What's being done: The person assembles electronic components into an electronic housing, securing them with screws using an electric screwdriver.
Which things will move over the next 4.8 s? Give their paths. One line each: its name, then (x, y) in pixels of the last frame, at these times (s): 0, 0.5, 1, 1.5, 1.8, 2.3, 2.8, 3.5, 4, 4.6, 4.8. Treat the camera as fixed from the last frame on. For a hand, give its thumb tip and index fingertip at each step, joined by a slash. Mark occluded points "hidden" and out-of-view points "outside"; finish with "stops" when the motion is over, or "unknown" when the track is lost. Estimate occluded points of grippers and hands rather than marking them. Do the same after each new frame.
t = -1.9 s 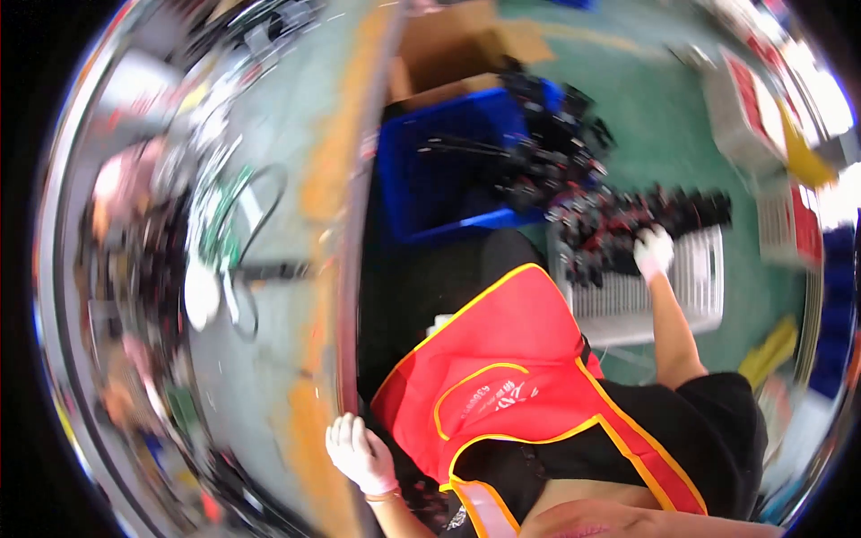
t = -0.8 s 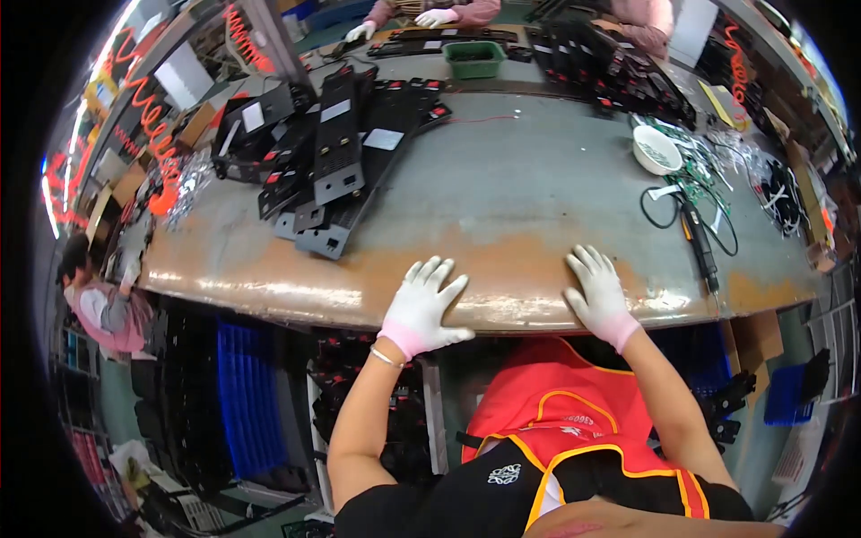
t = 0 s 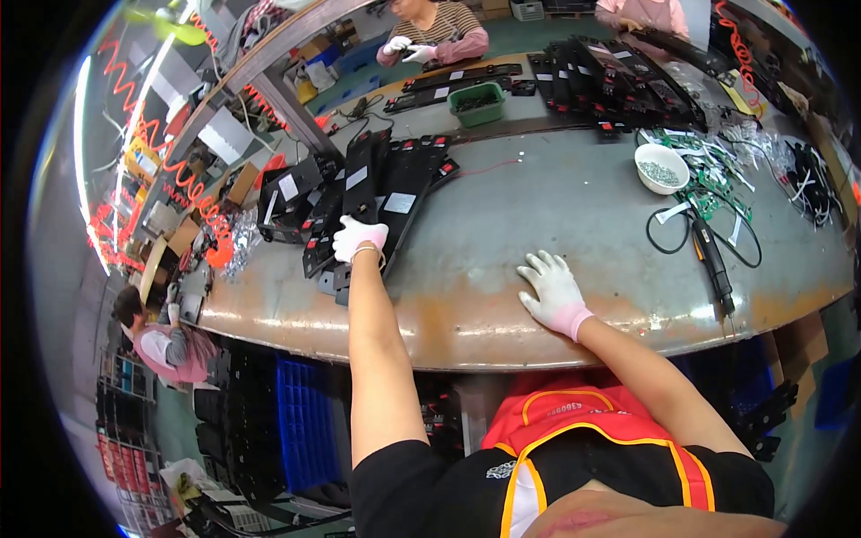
long black panel with fan: (363, 182) (432, 215) (605, 264) (613, 260) (619, 253) stops
long black panel with fan: (401, 202) (401, 202) (401, 202) (401, 202) (396, 219) (528, 257) (566, 263) (575, 256) stops
long black panel with fan: hidden hidden hidden hidden hidden (415, 218) (415, 218) (415, 218) (436, 214) (524, 273) (515, 254)
left hand: (378, 232)/(342, 220) (415, 297)/(455, 252) (578, 326)/(584, 314) (374, 270)/(365, 242) (382, 255)/(380, 250) (500, 294)/(495, 272) (554, 299)/(549, 281) (482, 265)/(444, 240) (439, 251)/(434, 233) (504, 322)/(510, 295) (496, 304)/(495, 280)
right hand: (524, 293)/(524, 267) (530, 276)/(527, 260) (614, 270)/(608, 261) (647, 271)/(644, 264) (644, 272)/(641, 264) (633, 277)/(634, 257) (647, 267)/(645, 250) (649, 262)/(651, 249) (647, 263)/(650, 251) stops

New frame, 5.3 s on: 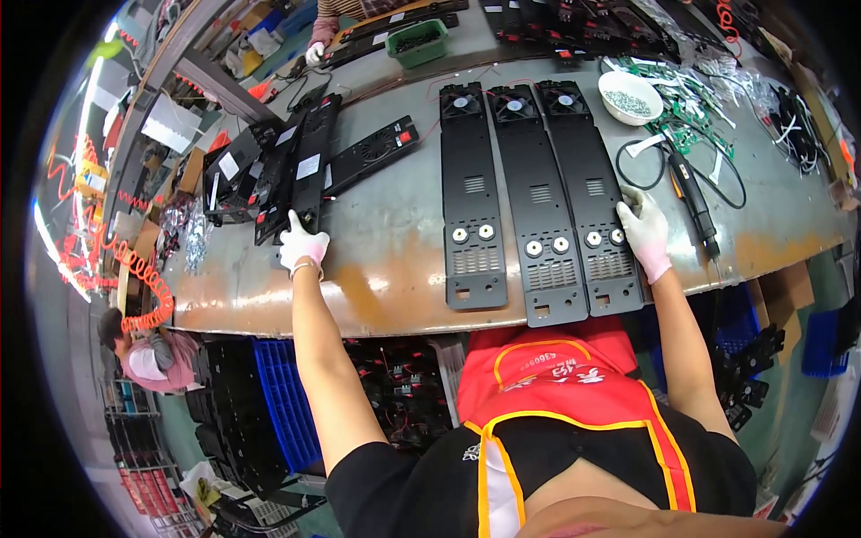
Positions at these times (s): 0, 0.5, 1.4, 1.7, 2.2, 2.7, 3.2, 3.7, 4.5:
long black panel with fan: (471, 191) (471, 191) (471, 191) (471, 191) (471, 191) (471, 191) (471, 191) (471, 191) (490, 189)
long black panel with fan: (309, 172) (337, 213) (461, 229) (472, 215) (414, 196) (435, 183) (432, 186) (418, 209) (431, 202)
long black panel with fan: (350, 165) (350, 165) (350, 165) (333, 173) (326, 176) (327, 183) (316, 231) (297, 260) (303, 253)
left hand: (326, 238)/(291, 213) (365, 351)/(355, 282) (396, 256)/(376, 220) (383, 172)/(367, 138) (359, 167)/(352, 155) (345, 178)/(341, 169) (327, 256)/(335, 228) (291, 293)/(299, 268) (418, 287)/(403, 255)
right hand: (622, 205)/(624, 189) (623, 205)/(624, 189) (492, 255)/(480, 248) (498, 245)/(490, 239) (425, 216)/(417, 222) (450, 192)/(448, 199) (447, 195)/(448, 201) (441, 234)/(440, 213) (489, 316)/(487, 299)

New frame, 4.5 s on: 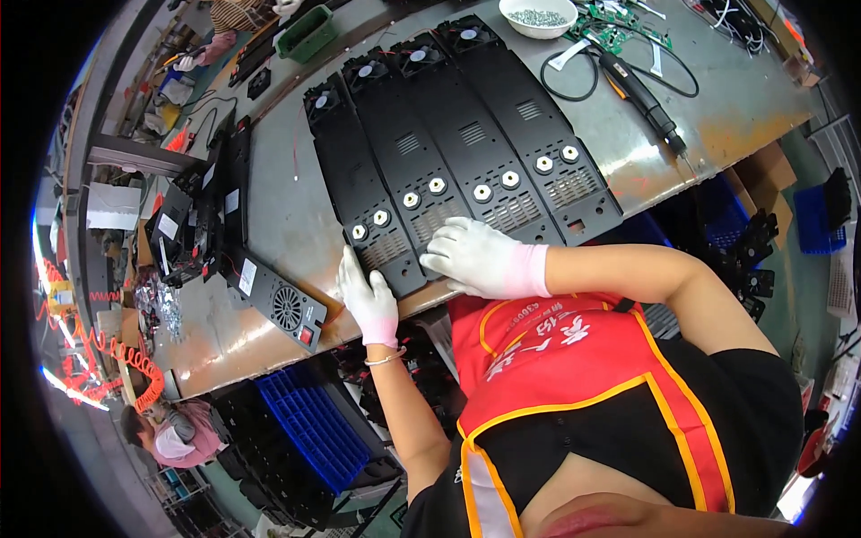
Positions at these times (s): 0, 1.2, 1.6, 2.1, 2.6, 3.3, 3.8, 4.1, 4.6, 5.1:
bunch of green circuit boards with ribbon cables: hidden hidden hidden hidden outside (663, 14) (536, 236) (478, 243) (475, 253) (471, 252)
left hand: (372, 275)/(347, 249) (458, 279)/(434, 255) (461, 284)/(426, 260) (452, 297)/(411, 278) (450, 301)/(416, 282) (436, 299)/(419, 269) (480, 191)/(492, 172) (417, 220)/(433, 191) (413, 231)/(430, 206) (416, 223)/(429, 203)
right hand: (450, 283)/(441, 266) (483, 279)/(477, 269) (631, 52)/(630, 35) (615, 15)/outside (630, 12)/outside (664, 37)/(644, 4) (608, 258)/(545, 222) (625, 34)/(634, 8) (615, 14)/(628, 14) (643, 4)/(656, 16)

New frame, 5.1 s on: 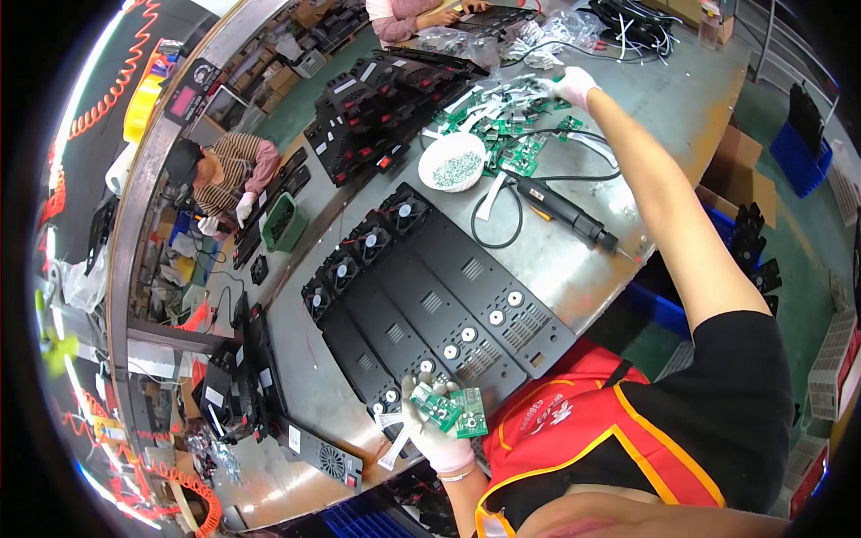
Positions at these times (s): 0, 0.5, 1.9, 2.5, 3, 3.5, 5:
bunch of green circuit boards with ribbon cables: (451, 409) (457, 424) (466, 403) (466, 398) (464, 349) (472, 337) (478, 353)
green circuit board with ribbon cable: (542, 89) (570, 57) (523, 234) (532, 199) (529, 229) (520, 210) (413, 337)
left hand: (403, 400)/(409, 381) (410, 415)/(416, 398) (459, 413)/(426, 372) (457, 412)/(426, 370) (442, 349)/(430, 322) (431, 332)/(439, 310) (431, 330)/(430, 314)
right hand: (541, 90)/(559, 91) (568, 74)/(568, 55) (544, 258)/(521, 241) (550, 236)/(541, 218) (523, 214)/(521, 211) (528, 177)/(523, 181) (535, 236)/(540, 230)

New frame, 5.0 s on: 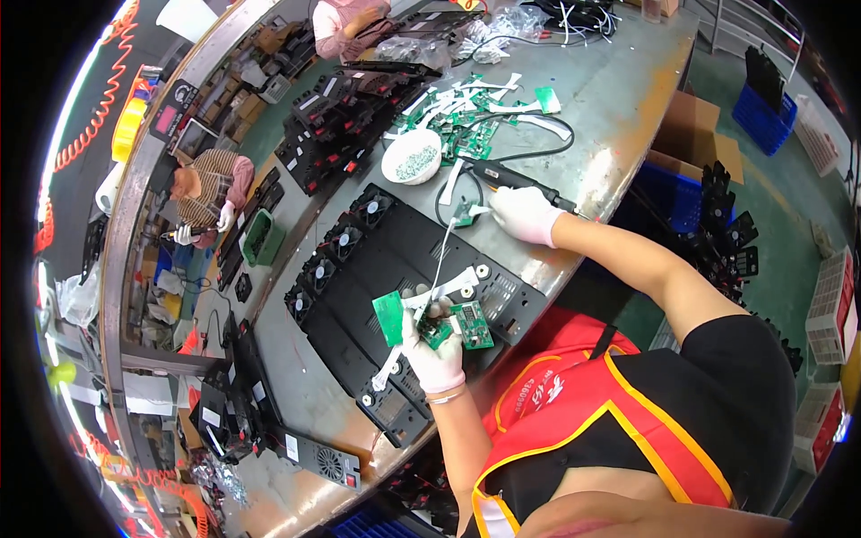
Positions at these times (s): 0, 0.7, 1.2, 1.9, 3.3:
bunch of green circuit boards with ribbon cables: (455, 327) (468, 337) (474, 342) (479, 326) (466, 325)
green circuit board with ribbon cable: (390, 317) (402, 319) (410, 325) (415, 299) (404, 282)
green circuit board with ribbon cable: (425, 315) (438, 318) (445, 324) (452, 301) (458, 273)
left hand: (406, 308)/(404, 294) (419, 318)/(416, 299) (429, 324)/(426, 306) (435, 303)/(442, 285) (418, 286)/(431, 276)
right hand: (499, 213)/(503, 207) (514, 108)/(515, 107) (476, 102)/(472, 99) (467, 306)/(444, 288) (471, 255)/(464, 250)

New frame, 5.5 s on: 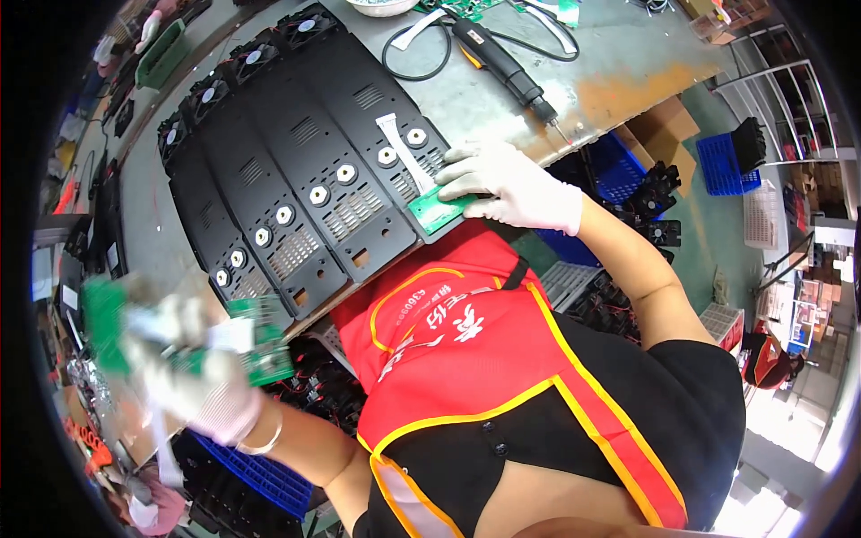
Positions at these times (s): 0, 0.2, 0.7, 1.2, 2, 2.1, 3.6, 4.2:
bunch of green circuit boards with ribbon cables: (239, 350) (343, 328) (351, 333) (337, 341) (363, 301) (363, 305) (325, 314) (311, 300)
green circuit board with ribbon cable: (106, 323) (263, 260) (291, 262) (275, 284) (339, 248) (342, 253) (376, 231) (362, 251)
left hand: (157, 328)/(143, 289) (274, 276)/(296, 257) (299, 283)/(322, 263) (282, 303)/(301, 277) (349, 252)/(378, 240) (353, 255)/(381, 242) (285, 285)/(295, 256) (255, 278)/(266, 239)
right hand: (475, 215)/(449, 192) (478, 219)/(452, 194) (478, 221)/(450, 194) (474, 208)/(450, 177) (368, 235)/(303, 240) (374, 236)/(311, 243) (392, 202)/(381, 203) (365, 263)/(357, 240)

